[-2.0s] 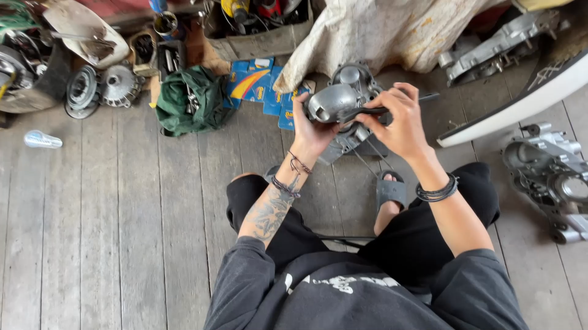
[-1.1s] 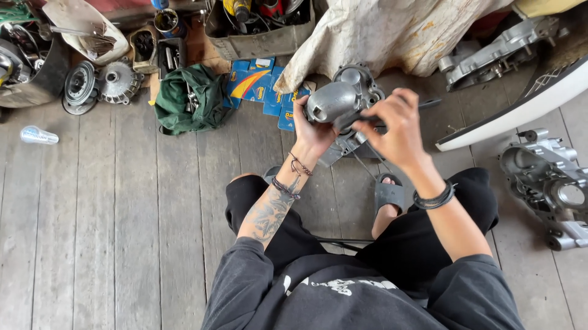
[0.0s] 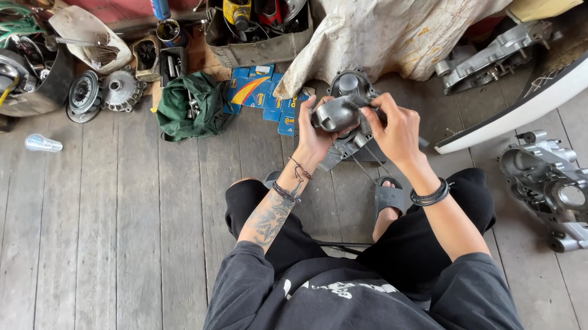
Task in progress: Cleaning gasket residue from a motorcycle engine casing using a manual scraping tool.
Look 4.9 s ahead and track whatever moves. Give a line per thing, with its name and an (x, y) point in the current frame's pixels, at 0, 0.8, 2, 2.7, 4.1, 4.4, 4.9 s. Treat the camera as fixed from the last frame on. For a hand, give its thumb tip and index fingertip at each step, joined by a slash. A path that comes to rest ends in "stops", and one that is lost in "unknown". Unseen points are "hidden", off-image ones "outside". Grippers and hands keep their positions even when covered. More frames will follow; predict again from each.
small gray metal engine casing: (336, 114) (336, 117) (336, 113) (335, 114) (344, 126) (344, 133) (338, 128)
black-handled scraping tool: (390, 124) (385, 126) (369, 143) (377, 133) (393, 119) (397, 116) (387, 122)
left hand: (313, 96)/(334, 102) (325, 111)/(330, 108) (320, 111)/(327, 109) (328, 114)/(332, 111) (352, 136)/(356, 98) (344, 142)/(357, 102) (336, 138)/(349, 101)
right hand: (362, 112)/(371, 112) (365, 111)/(368, 116) (352, 130)/(357, 136) (364, 115)/(369, 123) (357, 139)/(358, 130) (365, 135)/(368, 126) (359, 145)/(359, 137)

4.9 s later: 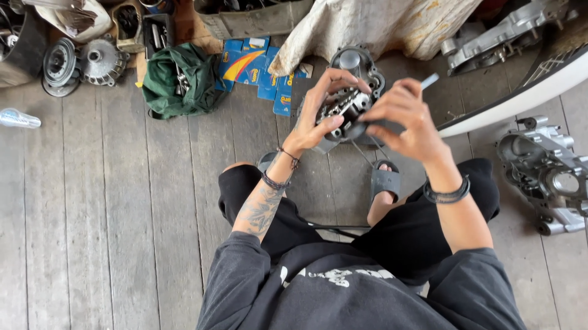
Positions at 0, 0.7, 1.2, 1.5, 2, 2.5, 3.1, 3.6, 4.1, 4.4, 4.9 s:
black-handled scraping tool: (395, 105) (396, 103) (391, 108) (388, 109) (400, 96) (399, 97) (405, 95) (408, 94) (407, 94) (395, 118) (395, 117)
left hand: (341, 123)/(355, 82) (340, 122)/(355, 80) (344, 123)/(359, 84) (346, 124)/(360, 83) (343, 119)/(354, 69) (346, 121)/(357, 69) (339, 115)/(353, 74) (343, 115)/(357, 73) (344, 121)/(356, 72) (340, 114)/(345, 68) (351, 123)/(357, 77)
right hand: (363, 130)/(363, 121) (362, 129)/(365, 119) (359, 129)/(362, 119) (358, 128)/(360, 119) (363, 115)/(368, 105) (364, 116)/(369, 106) (368, 118)/(372, 107) (369, 119)/(373, 107) (371, 109)/(377, 102) (365, 116)/(371, 113) (363, 117)/(370, 113)

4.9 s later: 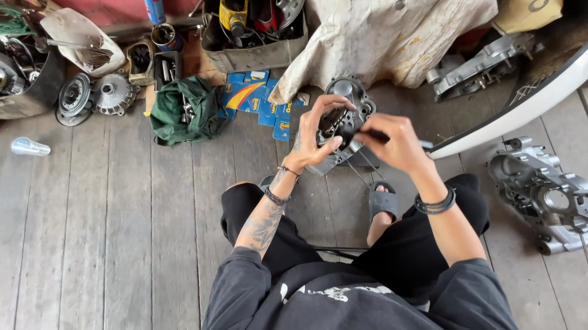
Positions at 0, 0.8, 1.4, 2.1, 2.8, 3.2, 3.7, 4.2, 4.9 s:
black-handled scraping tool: (384, 138) (383, 134) (391, 129) (385, 134) (394, 120) (405, 113) (402, 113) (392, 125) (383, 144)
left hand: (343, 141)/(347, 102) (339, 143)/(345, 99) (340, 142)/(344, 88) (338, 150)/(342, 90) (335, 143)/(350, 95) (332, 141)/(349, 96) (329, 141)/(347, 97) (328, 133)/(332, 87) (334, 131)/(339, 93)
right hand: (355, 138)/(361, 134) (356, 132)/(363, 130) (360, 124)/(368, 123) (357, 132)/(366, 129) (362, 133)/(363, 127) (369, 122)/(373, 117) (368, 125)/(373, 119) (361, 134)/(366, 128) (346, 152)/(354, 147)

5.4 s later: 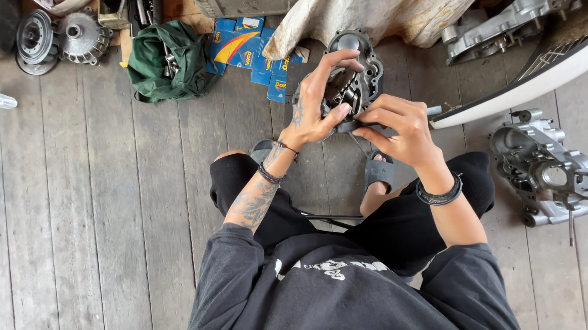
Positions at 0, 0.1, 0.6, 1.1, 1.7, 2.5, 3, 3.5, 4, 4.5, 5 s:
small gray metal engine casing: (344, 95) (346, 93) (345, 94) (336, 91) (335, 94) (334, 92) (336, 88) (339, 82) (337, 80) (335, 89) (337, 88)
black-handled scraping tool: (390, 118) (393, 114) (395, 116) (400, 109) (405, 105) (401, 107) (399, 107) (388, 107) (372, 120) (386, 111) (383, 112)
left hand: (348, 103)/(356, 54) (348, 103)/(358, 55) (344, 101)/(357, 55) (323, 89)/(337, 47) (320, 108)/(336, 59) (322, 110)/(335, 59) (297, 68)/(340, 50) (299, 64)/(339, 46) (314, 80)/(336, 51) (311, 69)/(343, 50) (318, 78)/(342, 53)
right hand: (352, 127)/(361, 123) (354, 123)/(364, 118) (358, 126)/(368, 121) (365, 113)/(375, 106) (379, 101)/(390, 99) (374, 98)/(388, 101) (378, 95)/(382, 91) (367, 94)/(378, 99) (352, 112)/(362, 112) (366, 97)/(374, 101) (364, 97)/(370, 105)

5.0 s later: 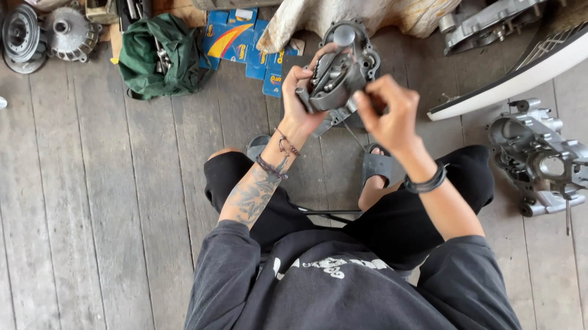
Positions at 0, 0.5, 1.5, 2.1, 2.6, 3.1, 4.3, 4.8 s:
small gray metal engine casing: (331, 82) (329, 80) (318, 81) (322, 82) (325, 85) (332, 83) (324, 83) (324, 80)
black-handled scraping tool: (378, 106) (356, 117) (355, 121) (348, 125) (351, 126) (346, 122) (352, 119) (354, 117)
left hand: (311, 72)/(335, 47) (310, 75)/(312, 50) (296, 52)/(302, 53) (296, 53)/(309, 53) (298, 57)/(311, 61) (304, 49)/(305, 54) (309, 63)/(302, 56) (307, 62)/(301, 56)
right hand: (358, 91)/(365, 100) (337, 107)/(349, 111) (332, 111)/(344, 114) (327, 117)/(339, 120) (330, 118)/(342, 121) (326, 114)/(339, 116) (333, 107)/(345, 111) (336, 106)/(348, 110)

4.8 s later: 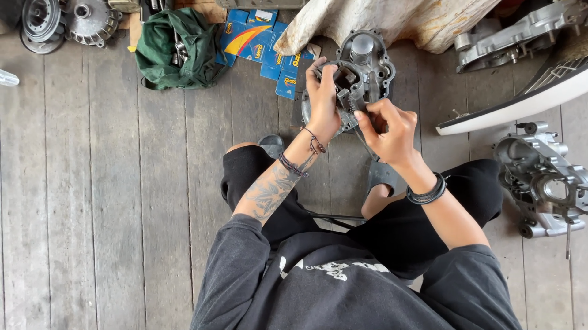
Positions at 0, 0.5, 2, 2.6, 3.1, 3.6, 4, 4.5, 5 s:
black-handled scraping tool: (376, 124) (372, 129) (366, 131) (372, 124) (364, 127) (364, 126) (373, 120) (374, 123) (368, 125)
right hand: (359, 111)/(370, 117) (353, 119)/(364, 123) (347, 123)/(360, 127) (356, 114)/(361, 115) (351, 119)/(356, 118) (349, 119)/(355, 118) (359, 112)/(365, 113) (361, 113)/(367, 114) (354, 116)/(359, 116)

